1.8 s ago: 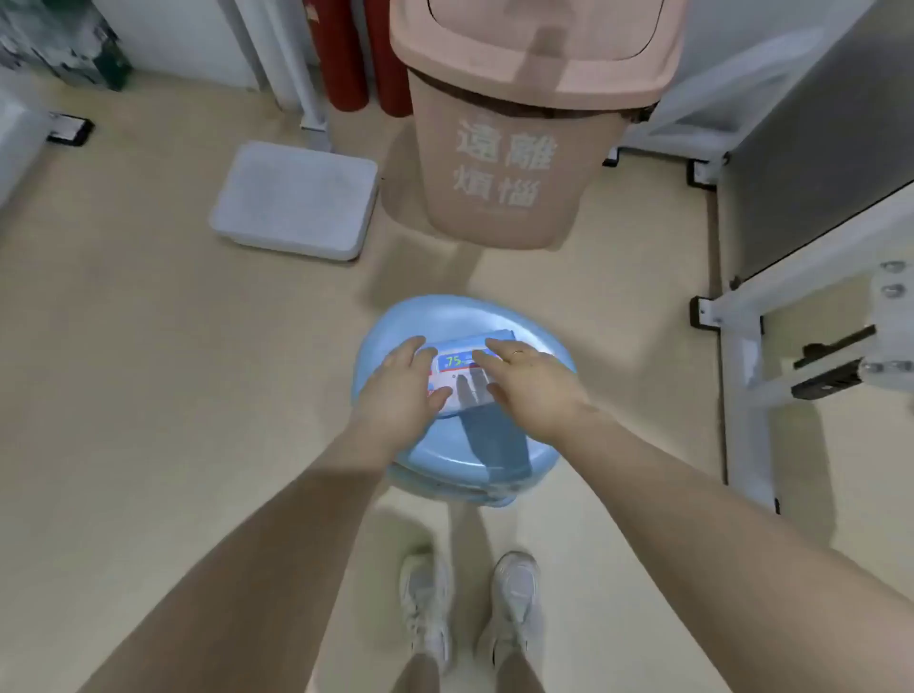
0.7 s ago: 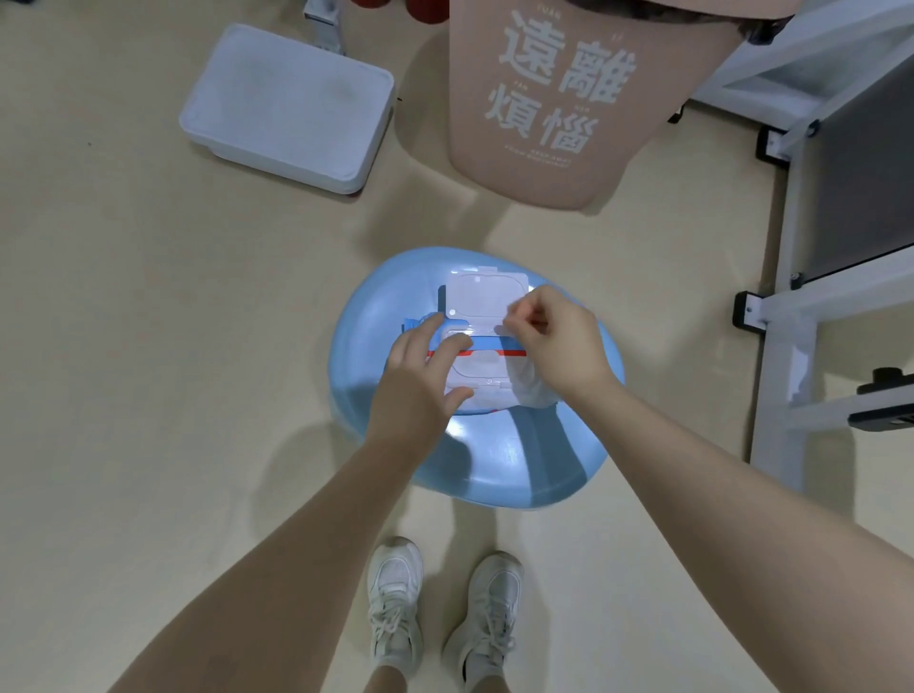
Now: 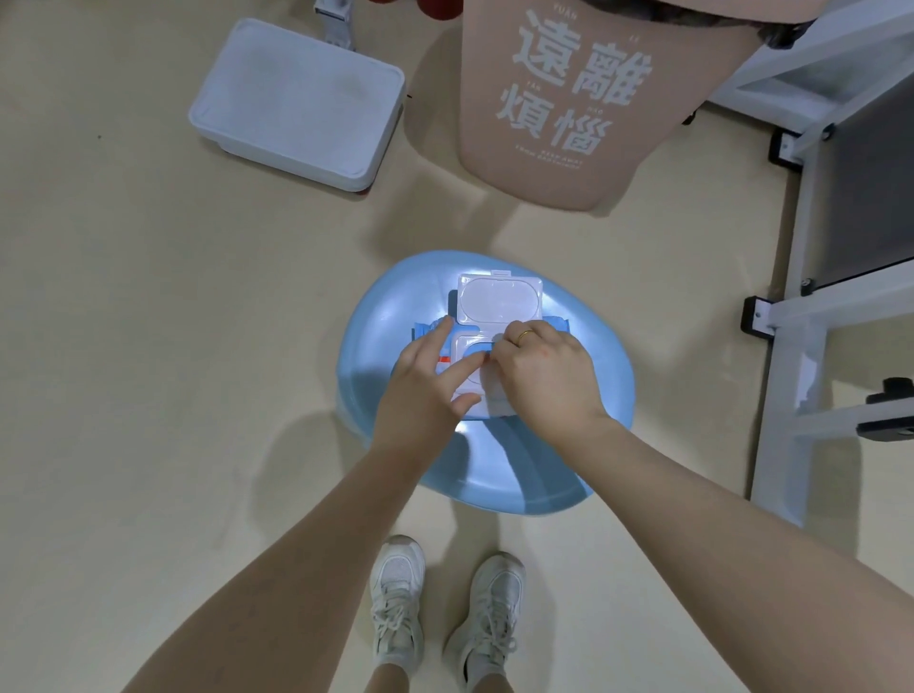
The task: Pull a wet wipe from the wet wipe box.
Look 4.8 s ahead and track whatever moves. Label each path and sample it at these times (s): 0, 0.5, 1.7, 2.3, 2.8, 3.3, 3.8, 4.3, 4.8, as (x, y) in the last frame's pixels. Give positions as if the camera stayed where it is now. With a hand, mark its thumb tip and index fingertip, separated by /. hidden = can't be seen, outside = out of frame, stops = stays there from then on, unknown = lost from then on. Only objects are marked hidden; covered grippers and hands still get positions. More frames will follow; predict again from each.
left hand: (467, 396)/(479, 364) (470, 387)/(478, 360) (475, 389)/(474, 369) (460, 390)/(479, 369) (461, 385)/(476, 371) (461, 384)/(481, 375) (472, 399)/(502, 360) (483, 381)/(502, 353) (481, 385)/(495, 370)
right hand: (528, 414)/(516, 392) (513, 355)/(510, 366) (502, 364)/(505, 373) (490, 356)/(483, 363) (493, 367)/(496, 373) (521, 354)/(514, 362) (526, 349)/(529, 365) (553, 364)/(542, 361) (512, 372)/(508, 367)

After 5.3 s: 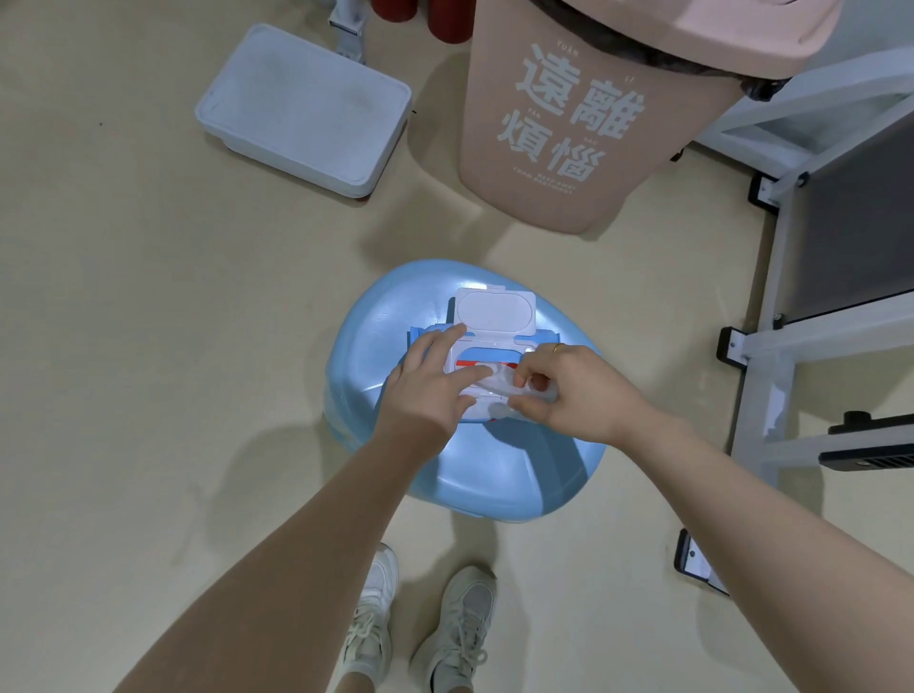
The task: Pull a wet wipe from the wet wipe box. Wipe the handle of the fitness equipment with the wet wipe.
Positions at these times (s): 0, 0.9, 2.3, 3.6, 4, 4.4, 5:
blue and white wet wipe pack: (483, 374) (489, 371) (507, 348) stops
white wet wipe: (514, 380) (548, 344) (656, 334) hidden hidden hidden hidden
left hand: (470, 388)/(489, 363) (463, 385)/(494, 356) (617, 358)/(616, 338) unknown
right hand: (509, 399)/(517, 387) (613, 306)/(604, 320) (706, 276)/(698, 310) unknown

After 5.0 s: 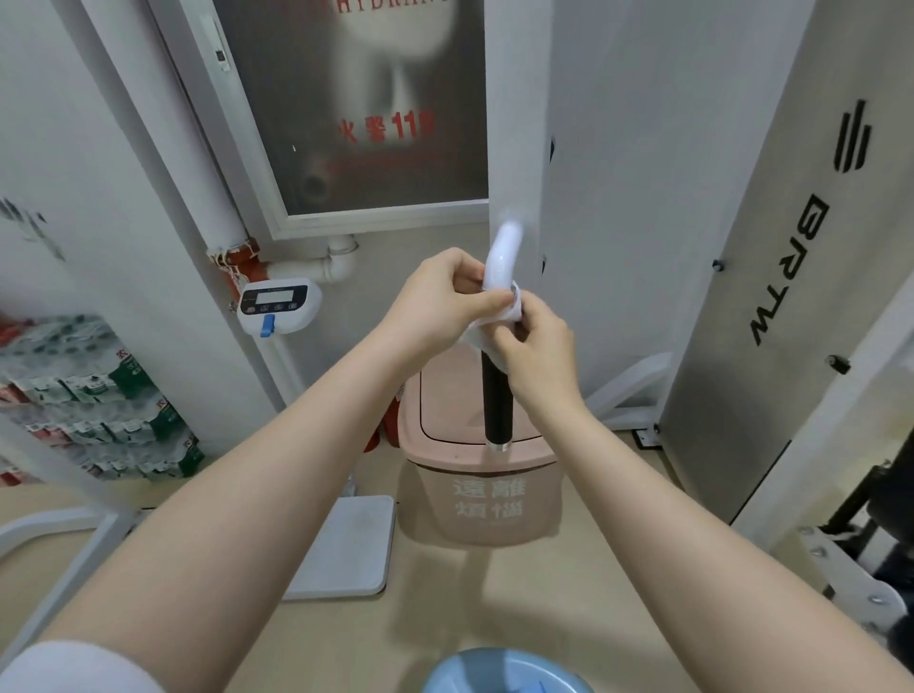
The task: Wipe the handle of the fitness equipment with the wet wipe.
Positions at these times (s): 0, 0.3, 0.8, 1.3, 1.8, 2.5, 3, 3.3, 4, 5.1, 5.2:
white wet wipe: (493, 326) (487, 419) (487, 428) (477, 419) (506, 392) (485, 408) (504, 403) (505, 337) (543, 367) (473, 373) (481, 410)
left hand: (515, 293)/(494, 281) (513, 295)/(492, 285) (512, 292)/(492, 285) (514, 292)/(495, 284) (516, 292)/(497, 282) (504, 293)/(505, 286) (524, 297)/(522, 290) (533, 290)/(530, 286) (519, 292)/(518, 287) (506, 312)/(499, 281) (512, 308)/(510, 278)
right hand: (486, 312)/(482, 314) (490, 409)/(496, 411) (489, 421)/(493, 421) (487, 414)/(488, 401) (510, 406)/(518, 341) (549, 415)/(546, 423) (566, 420)/(554, 413) (549, 361)/(550, 363) (555, 383)/(518, 369) (485, 378)/(477, 347) (489, 413)/(482, 386)

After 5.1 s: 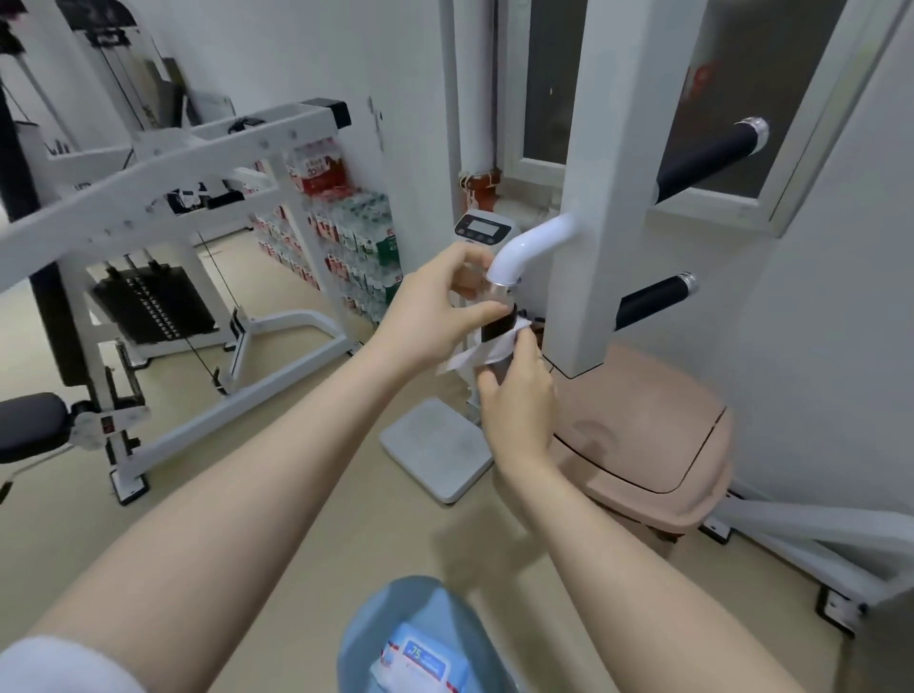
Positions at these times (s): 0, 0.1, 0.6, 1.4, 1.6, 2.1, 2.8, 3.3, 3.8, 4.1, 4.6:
white wet wipe: (484, 353) (488, 392) (489, 406) (487, 356) (484, 414) (485, 421) (522, 379) (478, 398) (487, 458) (657, 461) (680, 261)
left hand: (506, 306)/(504, 270) (513, 305)/(509, 271) (511, 306)/(504, 269) (505, 305)/(499, 269) (507, 305)/(496, 269) (512, 311)/(500, 274) (457, 307)/(487, 296) (444, 287)/(476, 284) (462, 312)/(490, 294) (515, 333)/(545, 325) (606, 332)/(563, 291)
right hand: (489, 363)/(508, 333) (489, 399)/(507, 373) (492, 409)/(518, 363) (489, 355)/(512, 316) (478, 414)/(495, 395) (491, 427)/(503, 399) (497, 442)/(489, 388) (540, 440)/(537, 444) (521, 483)/(514, 486) (682, 426)/(672, 432) (699, 266)/(696, 265)

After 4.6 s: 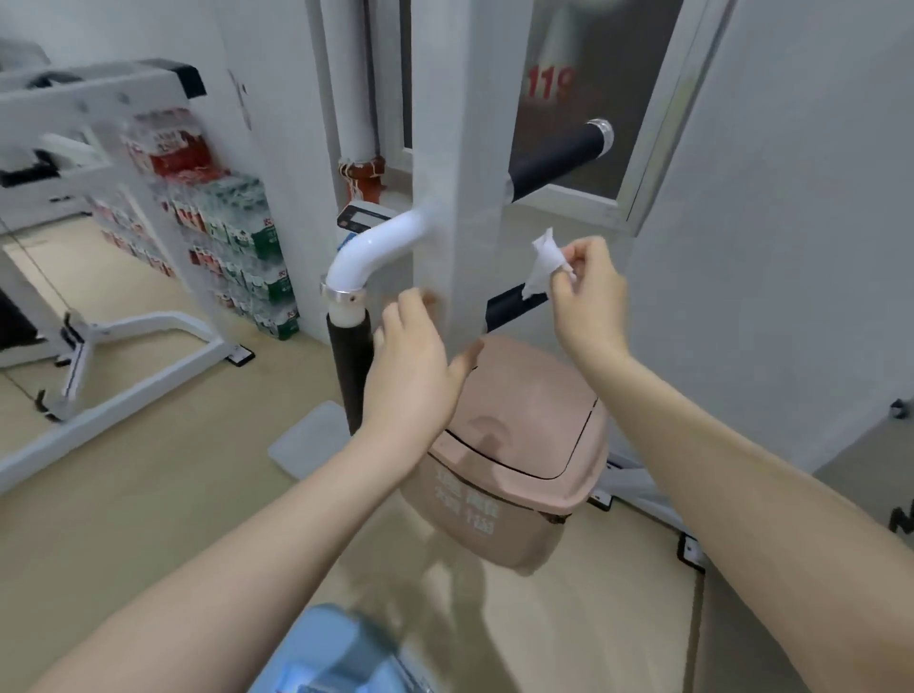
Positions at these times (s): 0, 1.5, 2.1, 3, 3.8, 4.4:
white wet wipe: (546, 263) (505, 271) (527, 289) (500, 299) (476, 311) (479, 307)
left hand: (474, 340)/(429, 295) (425, 314)/(454, 255) (426, 320)/(458, 258) (425, 315)/(450, 257) (431, 320)/(458, 264) (433, 321)/(462, 268)
right hand: (563, 268)/(560, 267) (481, 314)/(473, 313) (520, 297)/(510, 272) (482, 293)/(472, 305) (484, 304)/(480, 303) (474, 312)/(476, 296)

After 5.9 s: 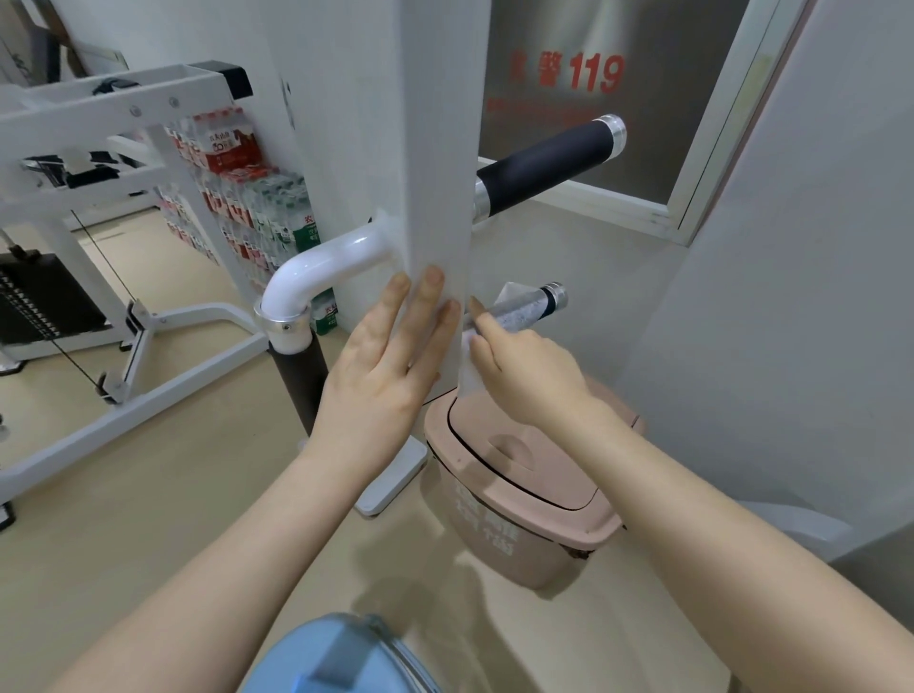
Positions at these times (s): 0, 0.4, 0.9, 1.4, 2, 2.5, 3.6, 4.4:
white wet wipe: (507, 312) (491, 299) (512, 323) (620, 240) (554, 151) (583, 152) (572, 140) (622, 103)
left hand: (417, 337)/(434, 287) (415, 345)/(439, 294) (430, 346)/(429, 300) (418, 278)/(419, 131) (425, 247)/(396, 78) (426, 246)/(403, 96) (440, 252)/(393, 81) (438, 248)/(393, 74)
right hand: (479, 330)/(472, 303) (486, 343)/(471, 335) (510, 326)/(512, 304) (680, 204)/(692, 237) (564, 188)/(543, 162) (521, 196)/(509, 177) (576, 162)/(558, 173) (597, 153)/(595, 115)

